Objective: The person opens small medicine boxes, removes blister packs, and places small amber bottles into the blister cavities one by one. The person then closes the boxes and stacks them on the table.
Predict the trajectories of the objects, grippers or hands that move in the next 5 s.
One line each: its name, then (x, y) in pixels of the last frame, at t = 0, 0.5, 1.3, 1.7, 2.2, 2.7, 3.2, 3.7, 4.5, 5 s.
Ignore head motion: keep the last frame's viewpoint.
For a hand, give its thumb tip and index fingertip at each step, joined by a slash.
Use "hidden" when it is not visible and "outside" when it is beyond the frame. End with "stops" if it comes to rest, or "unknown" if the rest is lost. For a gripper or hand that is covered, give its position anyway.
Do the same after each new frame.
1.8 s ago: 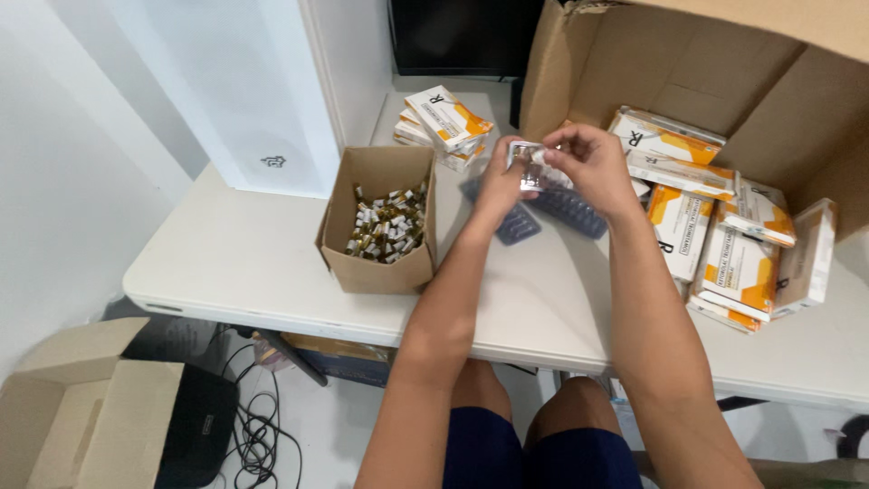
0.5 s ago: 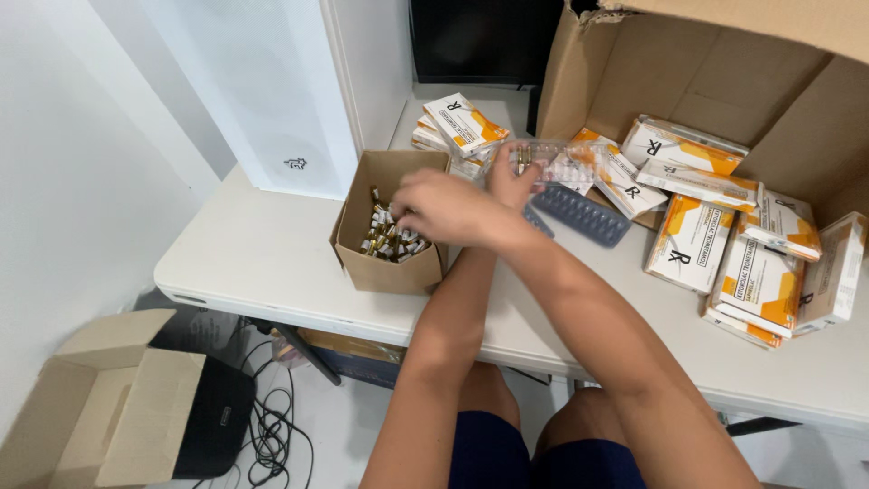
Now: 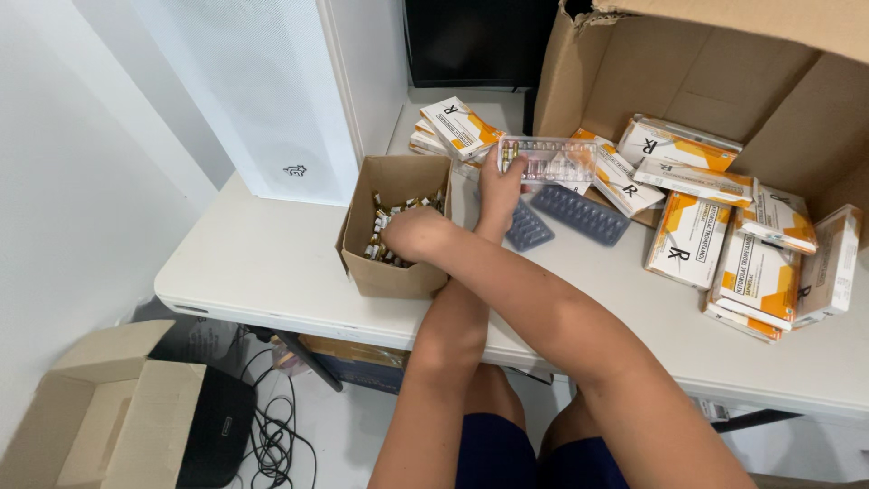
clear plastic blister tray: (546, 160) (547, 163) (538, 152) (520, 151) (532, 154) (535, 153) (548, 158) (530, 187) (535, 191) (528, 172)
amber ampoule with white label: hidden hidden hidden hidden hidden hidden (442, 159) (539, 173) (526, 171) (523, 164)
left hand: (524, 157)/(516, 140) (524, 156)/(512, 143) (512, 160)/(509, 147) (496, 158)/(494, 145) (523, 161)/(510, 150) (523, 162)/(513, 151) (518, 160)/(515, 145) (526, 160)/(528, 158) (529, 174)/(532, 162) (513, 163)/(528, 155)
right hand: (411, 247)/(406, 248) (395, 235)/(391, 234) (532, 180)/(526, 165) (523, 206)/(505, 171) (402, 245)/(397, 233) (418, 244)/(416, 244) (456, 171)/(453, 161) (550, 177)/(548, 166) (559, 168)/(553, 155) (440, 205)/(436, 195)

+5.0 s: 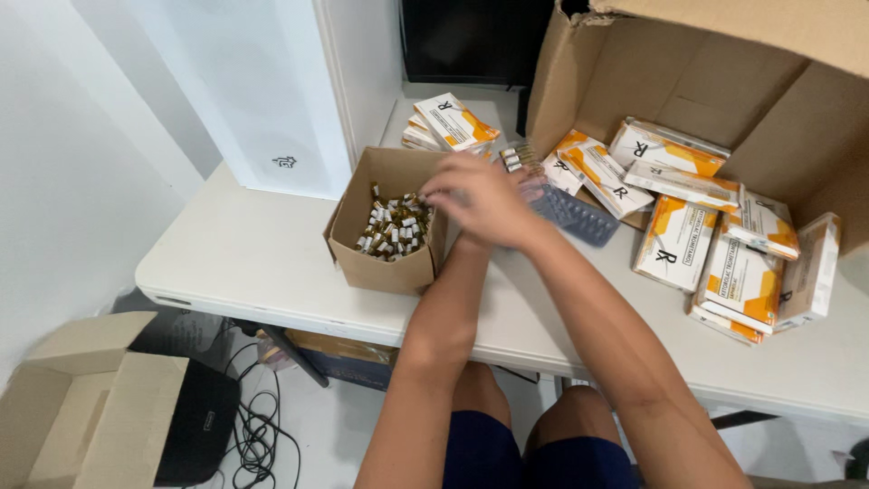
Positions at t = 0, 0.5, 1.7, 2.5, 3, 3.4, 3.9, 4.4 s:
amber ampoule with white label: hidden hidden (526, 187) (520, 182) (517, 180) (520, 179) (517, 178) (513, 173)
left hand: (508, 164)/(524, 156) (521, 169)/(525, 162) (517, 180)/(521, 159) (508, 174)/(520, 163) (514, 187)/(512, 160) (516, 187)/(513, 160) (505, 171)/(513, 156) (513, 175)/(495, 153)
right hand: (436, 204)/(432, 194) (404, 245)/(403, 246) (540, 193)/(526, 179) (453, 208)/(445, 198) (403, 262)/(397, 263) (411, 250)/(404, 250) (441, 198)/(410, 182) (535, 187)/(539, 162)

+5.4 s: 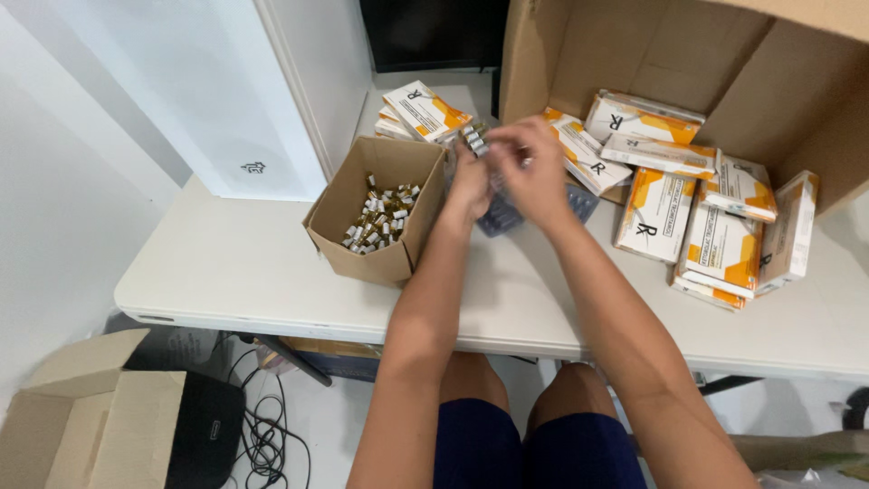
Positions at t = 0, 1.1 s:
right hand: (488, 151)/(486, 139) (376, 208)/(368, 206)

